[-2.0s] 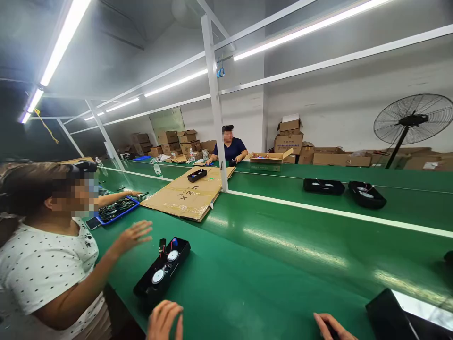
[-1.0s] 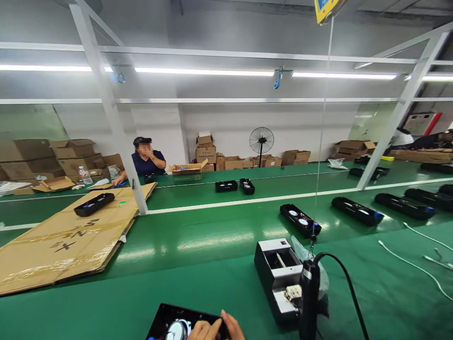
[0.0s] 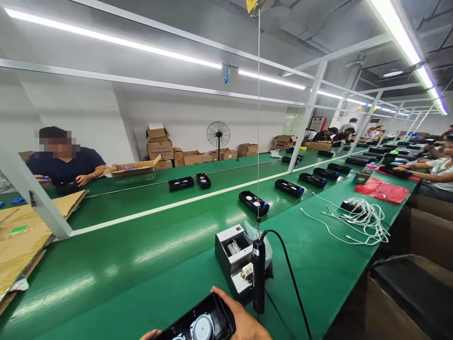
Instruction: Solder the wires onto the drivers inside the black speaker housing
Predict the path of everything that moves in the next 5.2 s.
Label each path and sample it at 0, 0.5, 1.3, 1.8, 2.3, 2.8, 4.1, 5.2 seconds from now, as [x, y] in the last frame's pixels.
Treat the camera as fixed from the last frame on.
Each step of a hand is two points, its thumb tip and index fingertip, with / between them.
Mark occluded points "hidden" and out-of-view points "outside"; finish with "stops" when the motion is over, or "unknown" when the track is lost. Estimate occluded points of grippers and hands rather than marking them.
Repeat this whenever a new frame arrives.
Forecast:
black speaker housing with two drivers: [198, 327] outside outside outside outside outside [185, 328] [188, 325]
right hand: outside/[211, 289] outside/[210, 288] outside/[215, 286] outside [202, 335]/[189, 338] outside [186, 338]/[175, 328] outside/[175, 327]

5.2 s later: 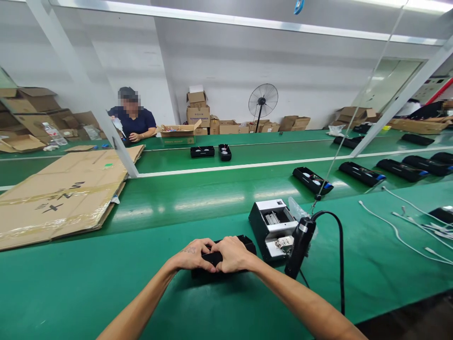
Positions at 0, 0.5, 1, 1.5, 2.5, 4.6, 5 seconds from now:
black speaker housing with two drivers: [222, 260] [226, 272] [226, 269] [228, 268] [228, 269] [222, 270] [219, 266]
black corded electric screwdriver: [300, 247] [299, 246] [341, 252] [306, 244] [283, 257] [252, 260] [240, 260]
left hand: [217, 272]/[207, 266] [217, 297]/[210, 292] [220, 290]/[213, 287] [223, 289]/[217, 284] [225, 288]/[217, 285] [229, 288]/[226, 278] [226, 283]/[229, 270]
right hand: [215, 271]/[211, 257] [296, 242]/[302, 237] [310, 241]/[318, 239] [283, 240]/[288, 234] [257, 256]/[264, 245] [225, 266]/[231, 254] [215, 266]/[222, 255]

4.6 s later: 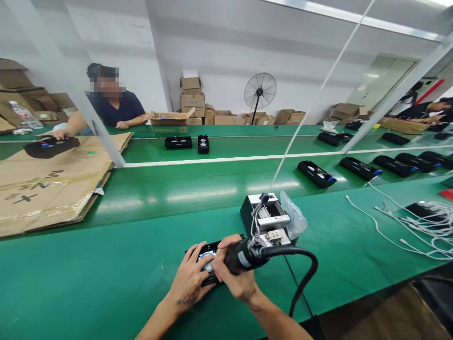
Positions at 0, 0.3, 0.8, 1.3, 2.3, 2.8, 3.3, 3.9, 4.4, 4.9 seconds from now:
black speaker housing with two drivers: [211, 263] [209, 259] [220, 260] [217, 262] stops
black corded electric screwdriver: [241, 257] [228, 256] [223, 274] [245, 267] [288, 253] [278, 253] [264, 262] [297, 274] [294, 283] [288, 285]
left hand: [217, 280]/[215, 271] [215, 276]/[218, 263] [214, 273]/[219, 260] [211, 284]/[205, 280] [221, 275]/[230, 267] [221, 274]/[227, 269] [221, 275]/[227, 269] [225, 275]/[229, 277] [227, 278]/[228, 281] [234, 289]/[227, 277]
right hand: [213, 263]/[220, 250] [203, 262]/[210, 251] [197, 278]/[205, 277] unknown

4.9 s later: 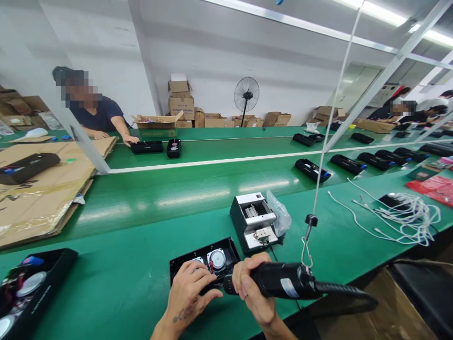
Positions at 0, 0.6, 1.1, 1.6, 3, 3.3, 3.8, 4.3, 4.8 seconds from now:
black corded electric screwdriver: [271, 280] [266, 261] [252, 270] [240, 279] [236, 265] [238, 266] [260, 265] [289, 264] [300, 251]
left hand: [223, 290]/[217, 279] [217, 277]/[217, 274] [216, 278]/[217, 275] [217, 277]/[215, 280] [218, 281]/[218, 279] [218, 282]/[217, 284] [219, 284]/[217, 286] [207, 283]/[211, 274] [180, 295]/[185, 275]
right hand: [246, 274]/[250, 271] [243, 254]/[247, 253] unknown

